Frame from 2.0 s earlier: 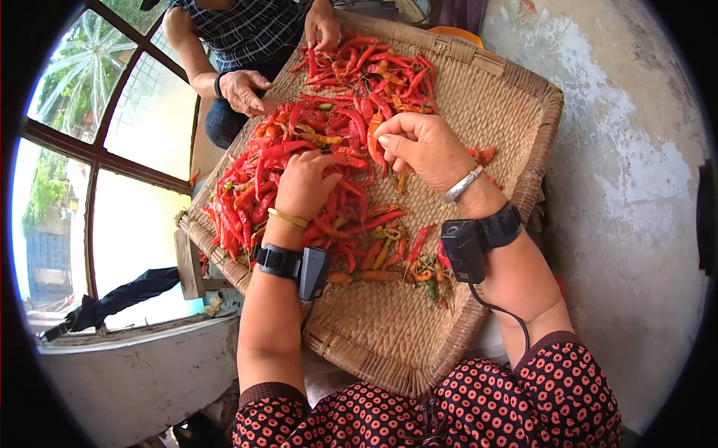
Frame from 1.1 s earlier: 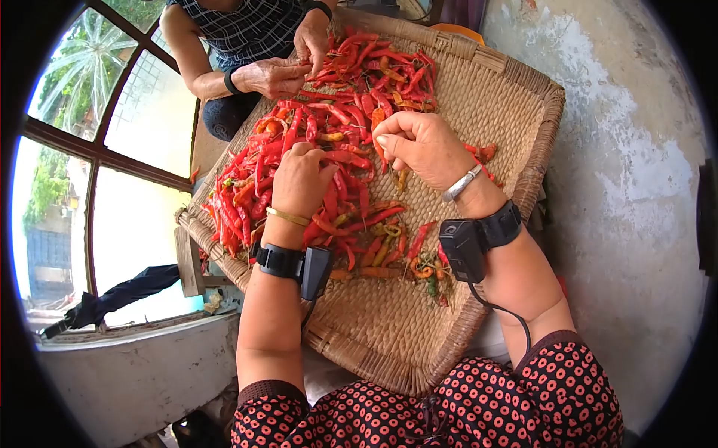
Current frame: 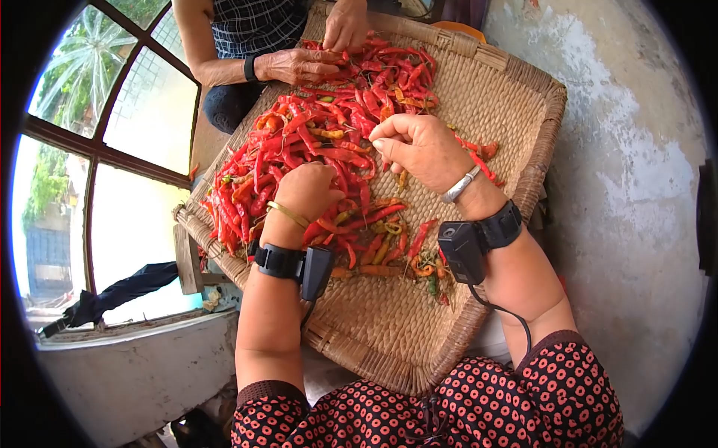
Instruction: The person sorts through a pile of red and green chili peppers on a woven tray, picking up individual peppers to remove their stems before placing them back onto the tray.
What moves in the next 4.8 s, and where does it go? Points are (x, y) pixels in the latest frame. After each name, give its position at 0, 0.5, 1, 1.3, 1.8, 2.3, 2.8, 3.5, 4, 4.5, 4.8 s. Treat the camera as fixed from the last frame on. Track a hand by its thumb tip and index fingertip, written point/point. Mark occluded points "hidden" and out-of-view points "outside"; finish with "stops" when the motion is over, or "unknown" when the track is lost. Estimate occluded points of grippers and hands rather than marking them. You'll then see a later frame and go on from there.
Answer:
broad red chili pepper: hidden (338, 166) (364, 160) hidden hidden hidden hidden hidden hidden hidden hidden
left hand: (340, 195)/(328, 186) (319, 147)/(323, 150) (345, 162)/(344, 145) (332, 146)/(326, 119) (370, 220)/(366, 208) (376, 214)/(373, 207) (361, 153)/(362, 148) (364, 214)/(362, 211) (369, 174)/(370, 173) (384, 216)/(396, 208) (371, 209)/(376, 199)
right hand: (377, 143)/(375, 144) (371, 155)/(369, 151) (385, 188)/(390, 181) (412, 190)/(418, 184) (377, 163)/(378, 152) (375, 165)/(377, 155) (391, 121)/(384, 118) (382, 132)/(382, 130) (361, 167)/(362, 159) (380, 129)/(379, 116) (387, 121)/(382, 119)

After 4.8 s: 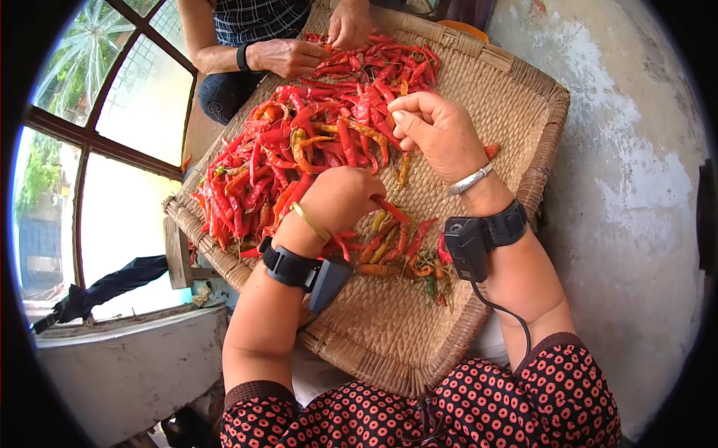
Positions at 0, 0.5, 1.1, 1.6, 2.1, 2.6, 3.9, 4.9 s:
left hand: (372, 207)/(377, 196) (309, 145)/(285, 123) (360, 188)/(366, 181) (348, 150)/(359, 136) (337, 135)/(329, 103) (345, 193)/(354, 174) (340, 289)/(338, 275) (311, 286)/(297, 273)
right hand: (395, 116)/(389, 114) (400, 111)/(393, 112) (390, 122)/(381, 118) (394, 123)/(385, 120) (380, 143)/(381, 140) (387, 191)/(381, 175) (375, 113)/(380, 109) (332, 208)/(326, 208)

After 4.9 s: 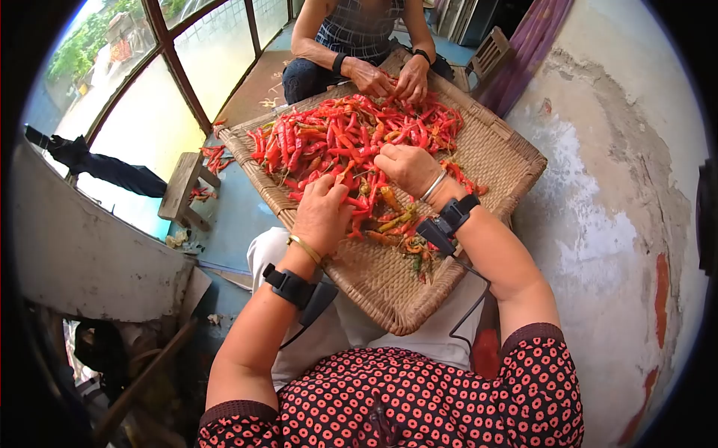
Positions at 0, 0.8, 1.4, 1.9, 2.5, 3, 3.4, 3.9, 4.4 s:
left hand: (348, 207)/(346, 191) (353, 216)/(351, 204) (354, 221)/(349, 210) (353, 222)/(349, 210) (353, 227)/(352, 216) (350, 210)/(348, 202) (353, 216)/(346, 213) stops
right hand: (385, 163)/(383, 160) (420, 178)/(425, 176) (405, 170)/(404, 163) (415, 187)/(424, 182) (376, 179)/(372, 166) (394, 157)/(394, 152) (379, 186)/(388, 180) (388, 175)/(395, 173) (369, 179)/(377, 167)

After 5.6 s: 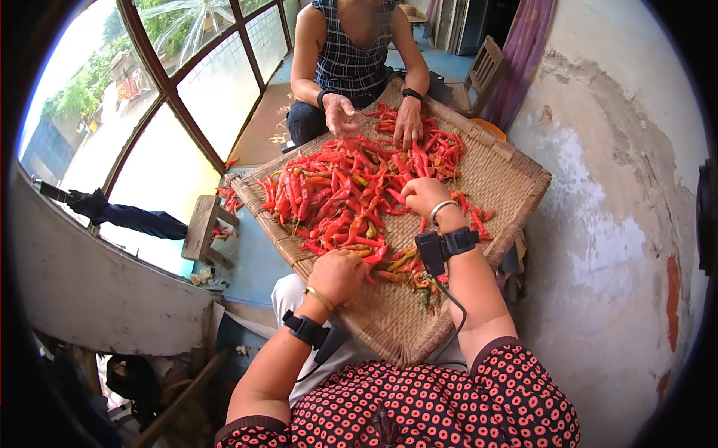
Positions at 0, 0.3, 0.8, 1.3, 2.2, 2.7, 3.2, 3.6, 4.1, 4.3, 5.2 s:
left hand: (365, 267)/(357, 267) (363, 263)/(357, 263) (363, 266)/(356, 265) (364, 264)/(356, 264) (362, 264)/(355, 264) (361, 264)/(356, 261) (357, 257)/(349, 234) (356, 261)/(356, 255) (347, 254)/(348, 245) (342, 248)/(341, 238) (354, 257)/(352, 248)
right hand: (409, 199)/(404, 198) (400, 192)/(404, 171) (388, 226)/(395, 218) (400, 189)/(404, 180) (414, 178)/(420, 177) (379, 268)/(378, 257) (382, 260)/(385, 249) (375, 260)/(377, 259) (379, 272)/(378, 263) (392, 247)/(391, 244) (377, 246)/(377, 244)

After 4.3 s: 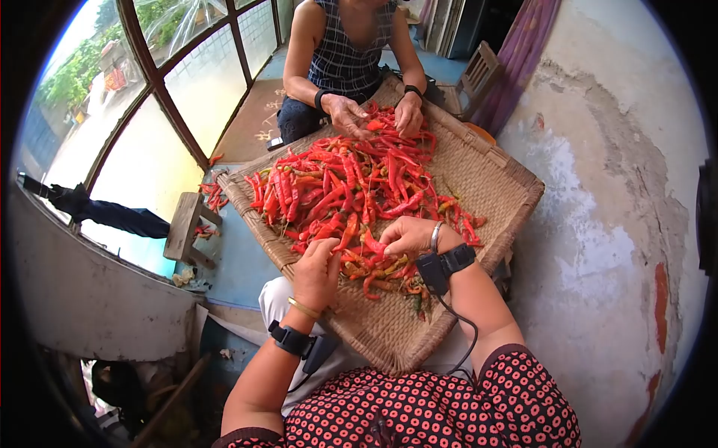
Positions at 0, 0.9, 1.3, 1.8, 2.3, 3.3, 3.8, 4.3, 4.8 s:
long curved red chili pepper: hidden hidden hidden (355, 257) (389, 209) hidden hidden hidden hidden
left hand: (337, 253)/(336, 243) (349, 262)/(346, 252) (351, 265)/(348, 259) (351, 265)/(348, 255) (350, 267)/(348, 260) (353, 267)/(348, 266) (354, 267)/(350, 266) unknown
right hand: (387, 252)/(385, 248) (371, 251)/(371, 248) (367, 229)/(368, 223) (366, 262)/(365, 255) (390, 209)/(391, 214) (406, 195)/(402, 191) (390, 283)/(384, 267) (390, 219)/(389, 212) (397, 270)/(395, 259)

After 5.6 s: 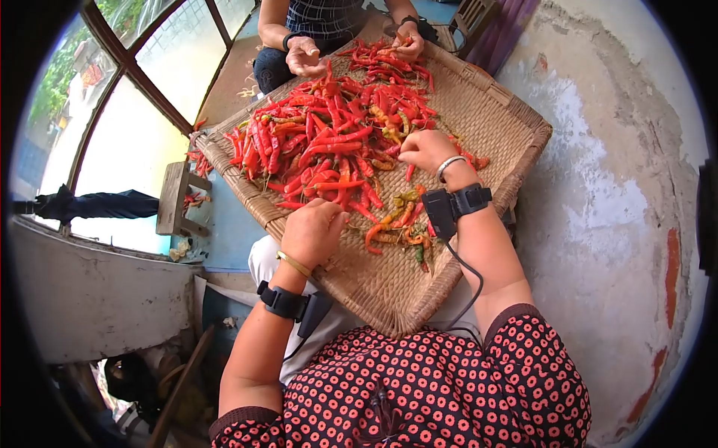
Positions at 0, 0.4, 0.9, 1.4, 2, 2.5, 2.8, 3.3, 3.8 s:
left hand: (341, 216)/(338, 213) (343, 217)/(338, 215) (342, 214)/(338, 213) (343, 216)/(338, 214) (345, 218)/(340, 216) (405, 226)/(402, 222) (391, 238)/(387, 230) (384, 254)/(383, 243) (373, 165)/(373, 167)
right hand: (400, 159)/(405, 152) (389, 231)/(379, 221) (396, 190)/(399, 182) (408, 208)/(405, 206) (418, 223)/(411, 213) (421, 215)/(412, 211) (408, 212)/(405, 206) (377, 138)/(377, 143) (374, 167)/(375, 175)

